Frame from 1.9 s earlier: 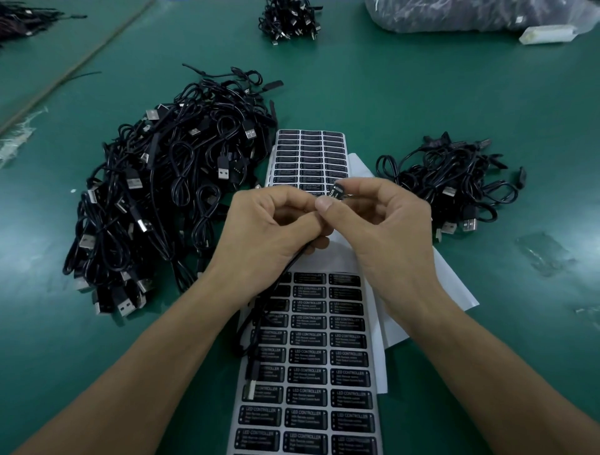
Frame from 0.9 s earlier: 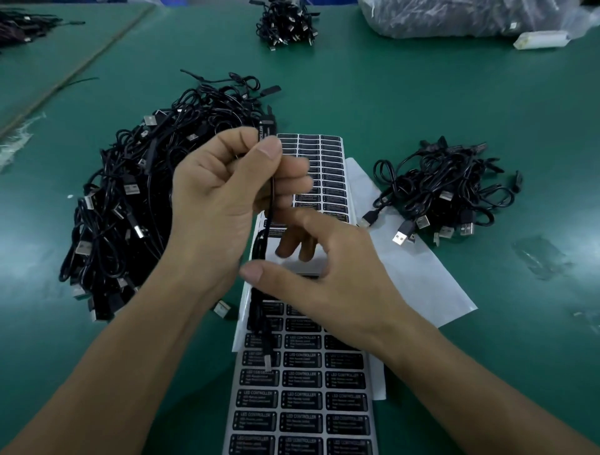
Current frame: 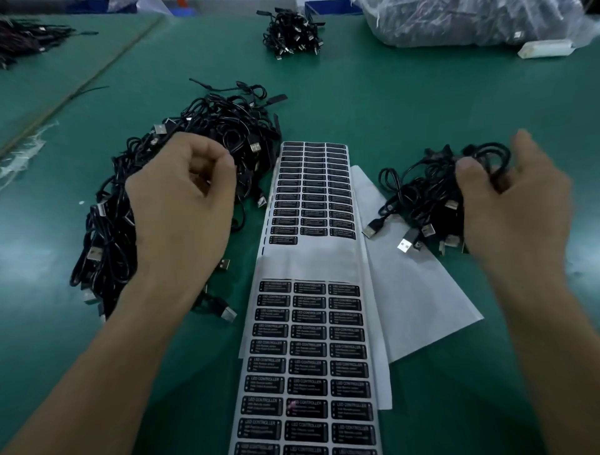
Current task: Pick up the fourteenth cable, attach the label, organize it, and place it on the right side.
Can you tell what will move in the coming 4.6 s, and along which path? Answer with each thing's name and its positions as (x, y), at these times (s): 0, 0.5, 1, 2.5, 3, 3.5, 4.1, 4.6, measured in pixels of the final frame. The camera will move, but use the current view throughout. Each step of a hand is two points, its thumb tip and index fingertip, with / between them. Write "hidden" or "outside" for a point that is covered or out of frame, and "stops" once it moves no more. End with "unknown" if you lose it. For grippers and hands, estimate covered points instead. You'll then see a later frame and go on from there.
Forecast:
black USB controller cable: hidden hidden hidden (280, 218) (288, 195) (296, 170) (247, 195) (298, 205)
left hand: (223, 151)/(231, 159) (242, 214)/(206, 182) (215, 219)/(205, 186) (268, 161)/(274, 147) unknown
right hand: (463, 156)/(501, 137) (402, 188)/(406, 172) (341, 227)/(332, 234) (304, 248)/(309, 240) (307, 234)/(303, 243) (303, 245)/(302, 227) (297, 268)/(310, 214) (301, 252)/(329, 198)

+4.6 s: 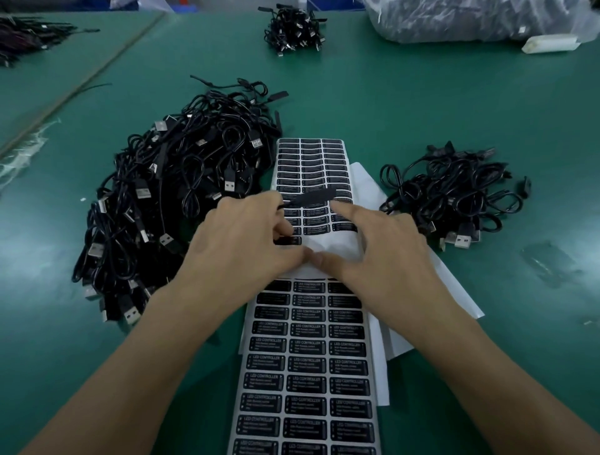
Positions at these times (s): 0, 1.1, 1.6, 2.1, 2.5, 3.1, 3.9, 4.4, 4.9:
black USB controller cable: (298, 200) (310, 216) (312, 209) (305, 204) (306, 203) (298, 194) (283, 181) (286, 179) (286, 177)
partly used sheet of black labels: (314, 210) (316, 192) (323, 193) (325, 205) (327, 208) (326, 205) (310, 206) stops
small black LED controller label: hidden hidden hidden hidden hidden hidden (313, 238) (315, 222) (320, 213)
left hand: (317, 248)/(278, 233) (330, 255)/(278, 245) (337, 248)/(281, 244) (327, 242)/(282, 240) (330, 245)/(282, 240) (299, 234)/(257, 233) (308, 227)/(257, 217) (309, 210)/(262, 225) (312, 228)/(273, 214)
right hand: (302, 247)/(329, 194) (340, 233)/(354, 162) (320, 229)/(337, 160) (332, 233)/(345, 166) (322, 230)/(346, 168) (319, 230)/(344, 171) (292, 254)/(327, 198) (312, 225)/(311, 235) (324, 211)/(321, 216)

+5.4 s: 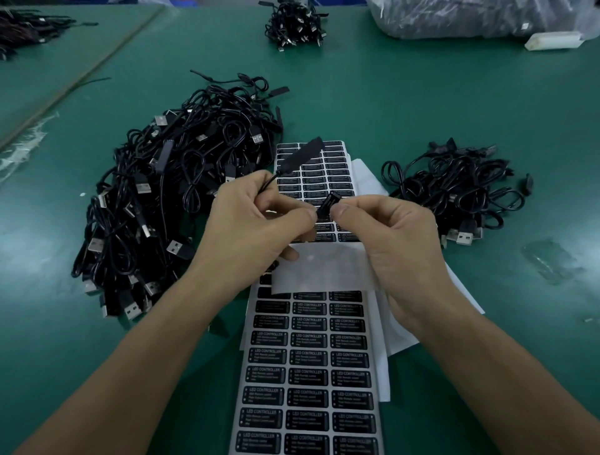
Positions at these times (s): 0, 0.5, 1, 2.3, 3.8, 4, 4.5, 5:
black USB controller cable: (286, 168) (318, 186) (331, 195) (325, 205) (328, 207) (329, 208) stops
small black LED controller label: (327, 205) (362, 150) (373, 156) (338, 189) stops
left hand: (311, 212)/(270, 210) (305, 179)/(298, 240) (321, 193)/(306, 238) (316, 207)/(332, 214) (324, 216)/(335, 217) (325, 217)/(334, 217) (326, 219)/(335, 217) (335, 221)/(337, 216)
right hand: (329, 206)/(328, 214) (340, 188)/(360, 156) (352, 194)/(373, 158) (339, 197)/(337, 201) (342, 196)/(340, 205) stops

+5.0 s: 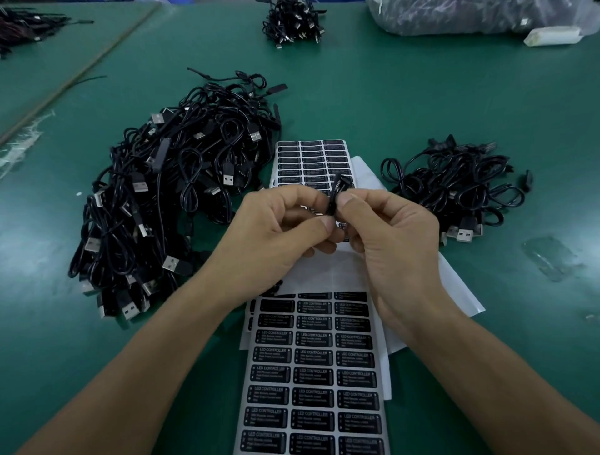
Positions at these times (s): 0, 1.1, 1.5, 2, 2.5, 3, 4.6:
black USB controller cable: (331, 208) (306, 244) (307, 244) (307, 245) (306, 251) (304, 254) (284, 236)
small black LED controller label: (339, 190) (336, 189) (337, 190) (335, 190) (334, 194) (336, 189) (188, 111)
left hand: (333, 219)/(336, 214) (322, 212)/(335, 216) (326, 214)/(336, 214) (326, 213)/(335, 215) (324, 216)/(336, 219) (322, 214)/(335, 218) (145, 88)/(232, 113)
right hand: (340, 198)/(336, 204) (342, 194)/(335, 208) (342, 195)/(339, 207) (338, 197)/(334, 205) (335, 202)/(334, 206) (328, 198)/(362, 191) (279, 235)/(293, 207)

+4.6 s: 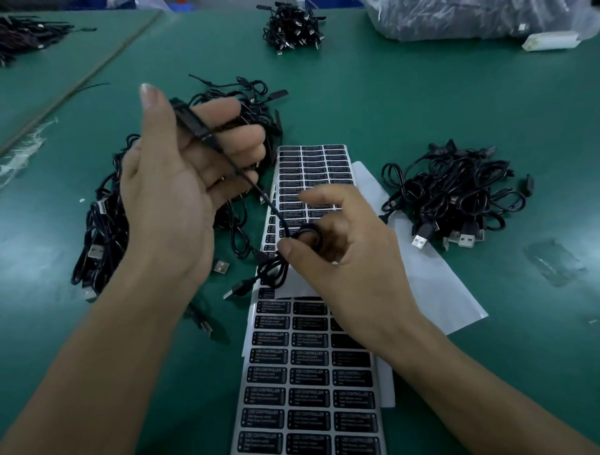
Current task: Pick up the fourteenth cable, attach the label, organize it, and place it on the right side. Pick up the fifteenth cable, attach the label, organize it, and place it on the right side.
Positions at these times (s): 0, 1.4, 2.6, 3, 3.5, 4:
black USB controller cable: hidden (300, 234) (338, 220) (322, 209) (320, 207) (321, 196)
partly used sheet of black labels: (315, 188) (315, 188) (315, 188) (334, 224) (329, 221) (329, 218)
left hand: (148, 98)/(234, 121) (293, 192)/(313, 175) (323, 208)/(327, 218) (319, 215)/(316, 221) (314, 215)/(311, 221) (315, 204)/(312, 211)
right hand: (281, 242)/(295, 214) (362, 177)/(318, 187) (329, 230)/(340, 213) (304, 263)/(361, 228) (321, 252)/(340, 197) (338, 231)/(345, 248)

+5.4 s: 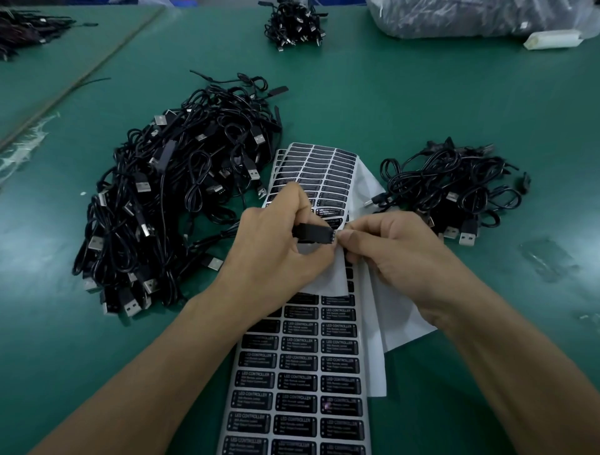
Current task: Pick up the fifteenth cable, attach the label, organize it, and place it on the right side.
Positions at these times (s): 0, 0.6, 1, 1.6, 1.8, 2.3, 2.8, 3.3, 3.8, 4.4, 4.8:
black USB controller cable: (309, 233) (299, 218) (301, 222) (302, 215) (294, 194) (330, 197) (327, 192) (329, 189) (329, 198) stops
partly used sheet of black labels: (321, 208) (314, 206) (311, 204) (328, 223) stops
small black LED controller label: hidden (326, 229) (321, 228) (336, 217) (371, 156) (367, 158) (373, 164) (353, 176) (339, 185) (333, 188) (338, 190)
left hand: (329, 241)/(298, 231) (312, 218)/(271, 207) (314, 227)/(275, 216) (336, 210)/(297, 211) (321, 197)/(327, 203) (319, 203)/(338, 219) (318, 203)/(325, 224) (320, 202)/(333, 213) (328, 209)/(343, 203) (322, 204)/(336, 213) (324, 203)/(338, 211)
right hand: (339, 234)/(333, 251) (346, 239)/(351, 260) (307, 256)/(326, 237) (336, 215)/(338, 221) (349, 192)/(363, 167) (342, 195)/(370, 161) (364, 174)/(370, 173) (351, 184)/(349, 188) (339, 192)/(337, 195) stops

